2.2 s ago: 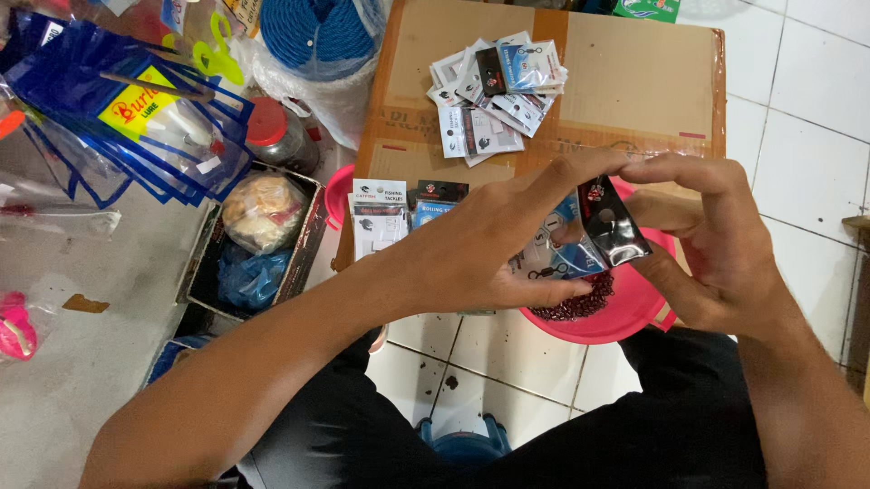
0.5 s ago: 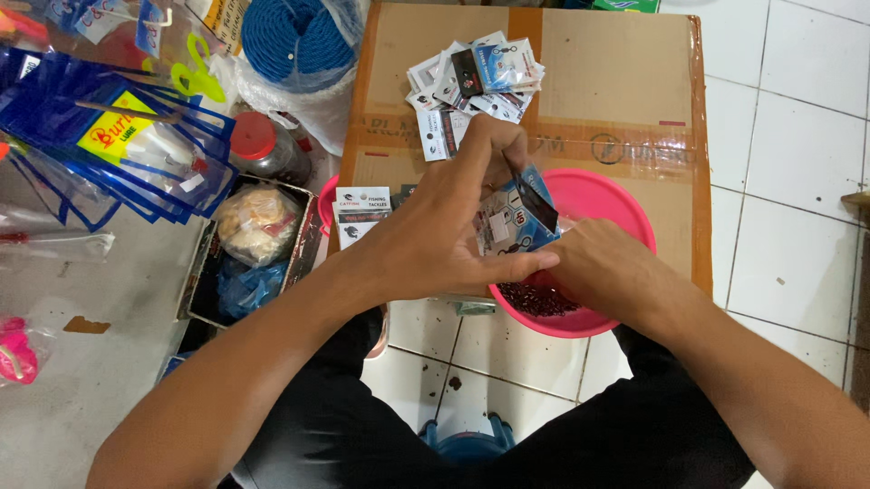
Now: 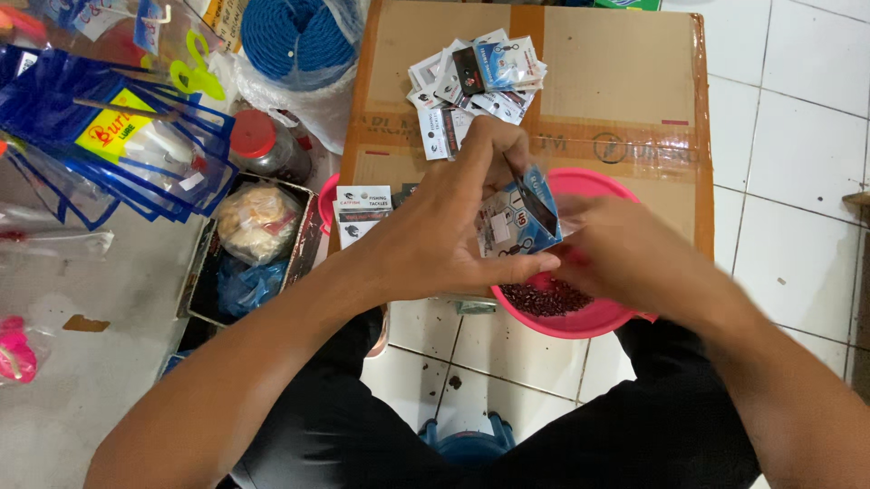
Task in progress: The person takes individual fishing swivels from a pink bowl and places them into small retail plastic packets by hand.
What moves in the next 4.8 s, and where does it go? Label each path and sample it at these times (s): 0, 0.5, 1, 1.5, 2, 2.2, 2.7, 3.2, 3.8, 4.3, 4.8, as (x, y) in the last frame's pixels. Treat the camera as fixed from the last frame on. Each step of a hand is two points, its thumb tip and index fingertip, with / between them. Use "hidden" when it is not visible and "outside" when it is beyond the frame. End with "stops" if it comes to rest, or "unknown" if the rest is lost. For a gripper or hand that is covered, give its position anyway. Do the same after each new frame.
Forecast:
blue and white swivel packet with black header: (518, 217) (526, 227) (529, 232) (536, 227) (536, 226) (532, 229) (555, 225) (575, 204) (559, 186) (532, 194) (524, 200)
small metal fishing swivel: hidden (585, 203) (559, 206) hidden hidden hidden hidden hidden hidden hidden hidden
left hand: (558, 269)/(523, 169) (561, 278)/(536, 189) (561, 283)/(546, 196) (560, 281)/(535, 184) (565, 276)/(545, 185) (563, 279)/(548, 184) (569, 278)/(568, 152) (576, 248)/(585, 176) (567, 229)/(577, 138) (551, 251)/(552, 147) (539, 247)/(538, 153)
right hand: (553, 266)/(537, 248) (602, 193)/(604, 181) (561, 218)/(572, 213) (573, 222)/(581, 200) (581, 213)/(588, 191) (611, 208)/(598, 174) (594, 258)/(596, 153) (602, 229)/(653, 128) (624, 204)/(646, 116) (619, 209)/(622, 131) (561, 269)/(566, 279)

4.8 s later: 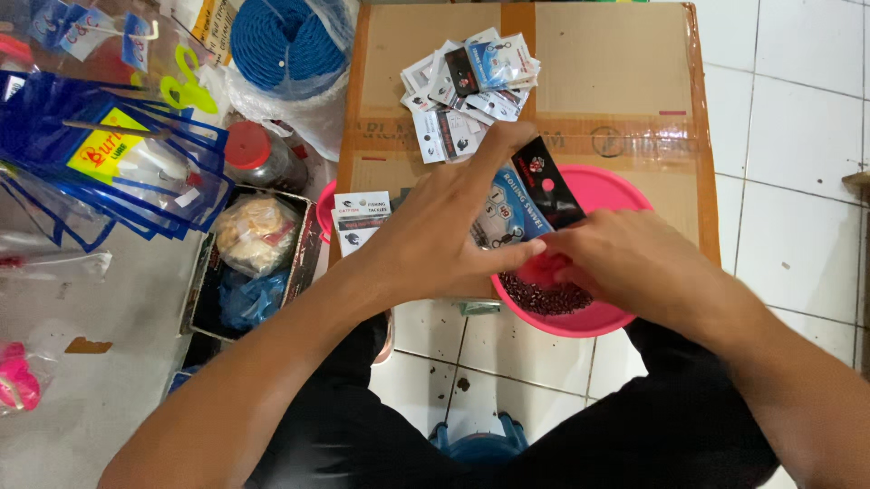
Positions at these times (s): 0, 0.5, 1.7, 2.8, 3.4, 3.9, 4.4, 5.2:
blue and white swivel packet with black header: (525, 198) (518, 204) (513, 184) (521, 198) (506, 203) (514, 213) (515, 244) (518, 250)
small metal fishing swivel: hidden hidden hidden hidden (582, 198) (575, 152) (541, 201) hidden
left hand: (543, 245)/(537, 150) (520, 247)/(533, 158) (542, 231)/(518, 134) (514, 160)/(507, 139) (507, 169)/(500, 142) (513, 178)/(517, 165) (528, 199)/(534, 203) (524, 197)/(540, 212)
right hand: (565, 264)/(570, 274) (578, 257)/(593, 265) (542, 214)/(543, 202) (584, 176)/(604, 147) (586, 208)/(601, 173) (580, 160)/(581, 154) (557, 208)/(552, 194) (568, 206)/(537, 206)

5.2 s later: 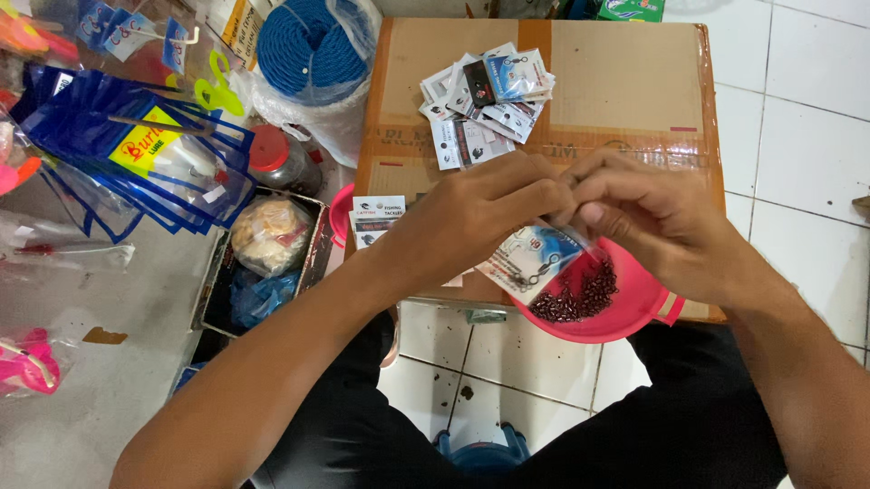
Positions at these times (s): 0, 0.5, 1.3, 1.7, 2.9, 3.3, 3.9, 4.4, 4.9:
blue and white swivel packet with black header: (534, 255) (536, 249) (532, 239) (534, 244) (530, 241) (532, 237) (531, 246) stops
left hand: (542, 204)/(558, 218) (549, 192)/(558, 197) (540, 189)/(545, 190) (550, 198)/(552, 196) (546, 199)/(554, 193) (539, 196)/(547, 189) (541, 198)/(544, 201) (542, 205)/(549, 201) (546, 207)/(553, 202)
right hand: (584, 215)/(553, 214) (595, 240)/(558, 217) (551, 282)/(538, 262) (572, 260)/(537, 242) (572, 258)/(564, 246) (560, 284)/(551, 291) (590, 220)/(600, 194) (623, 237)/(655, 205) (617, 245)/(635, 218)

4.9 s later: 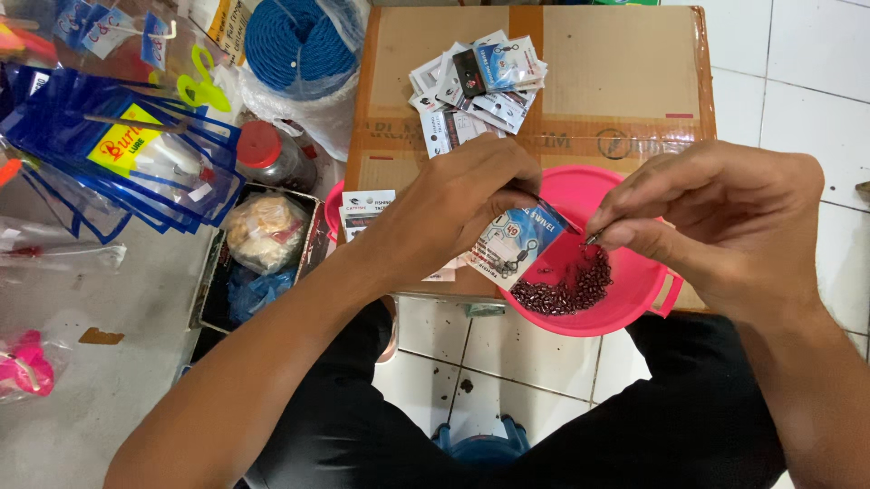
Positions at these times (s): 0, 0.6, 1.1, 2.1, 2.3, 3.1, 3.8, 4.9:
small metal fishing swivel: (593, 238) (553, 208) hidden hidden hidden hidden hidden hidden
left hand: (531, 198)/(537, 192) (545, 212)/(540, 208) (542, 206)/(543, 205) (540, 204)/(537, 198) (540, 202)/(541, 199) (535, 206)/(531, 210) (542, 210)/(529, 210) (546, 212)/(536, 211)
right hand: (604, 236)/(621, 207) (559, 217)/(575, 192) (560, 216)/(569, 189) (563, 259)/(548, 242) (546, 266)/(550, 254) (593, 176)/(595, 182) (581, 217)/(623, 177) (609, 196)/(569, 188)

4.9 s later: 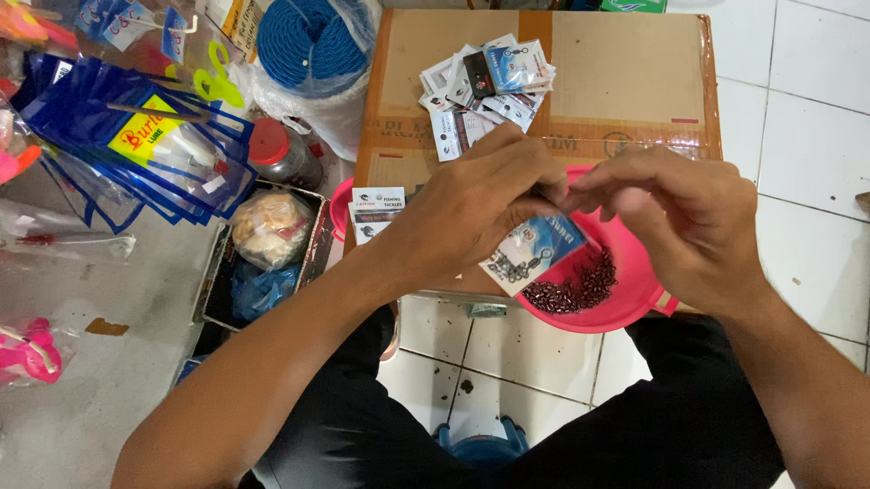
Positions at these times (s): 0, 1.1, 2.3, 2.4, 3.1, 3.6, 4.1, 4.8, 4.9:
blue and white swivel packet with black header: (533, 246) (547, 204) (553, 209) (545, 211) (544, 229) (522, 229) (512, 232) (551, 217) (556, 221)
left hand: (561, 204)/(550, 204) (552, 174)/(563, 146) (555, 189)/(553, 142) (547, 188)/(547, 167) (554, 206)/(554, 185) (541, 209)/(531, 189) (533, 213)/(511, 200) (528, 238)/(517, 236) (526, 245)/(518, 244)
right hand: (622, 191)/(581, 184) (579, 182)/(619, 112) (588, 178)/(607, 154) (579, 180)/(593, 158) (561, 197)/(554, 194) (546, 205)/(535, 194) (539, 226)/(541, 189) (593, 217)/(593, 228) (617, 208)/(601, 242)

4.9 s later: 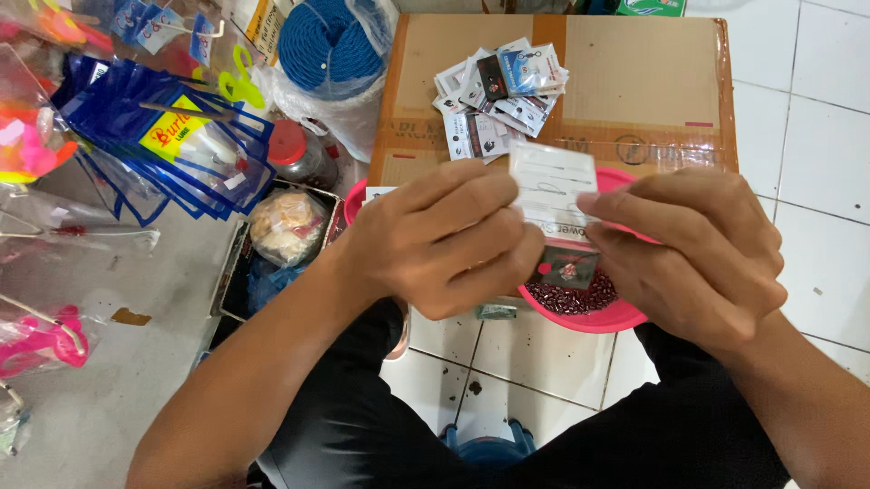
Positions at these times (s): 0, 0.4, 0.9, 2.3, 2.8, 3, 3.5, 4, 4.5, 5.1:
blue and white swivel packet with black header: (556, 215) (565, 235) (540, 200) (450, 205) stops
blue and white swivel packet with black header: hidden hidden hidden (509, 93) (524, 74) (520, 75) (511, 76) (560, 171) (547, 177) (581, 191)
left hand: (530, 239)/(523, 239) (533, 221)/(517, 239) (543, 192)/(517, 192) (485, 120)/(471, 79) (510, 99)/(497, 57) unknown
right hand: (620, 205)/(605, 240) (619, 217)/(622, 243) (570, 211)/(592, 185) (505, 398)/(554, 375) (537, 326)/(563, 336) (547, 283)/(570, 303) (573, 236)/(610, 246) (607, 186)/(602, 158) (579, 204)/(580, 185) (607, 193)/(613, 183)

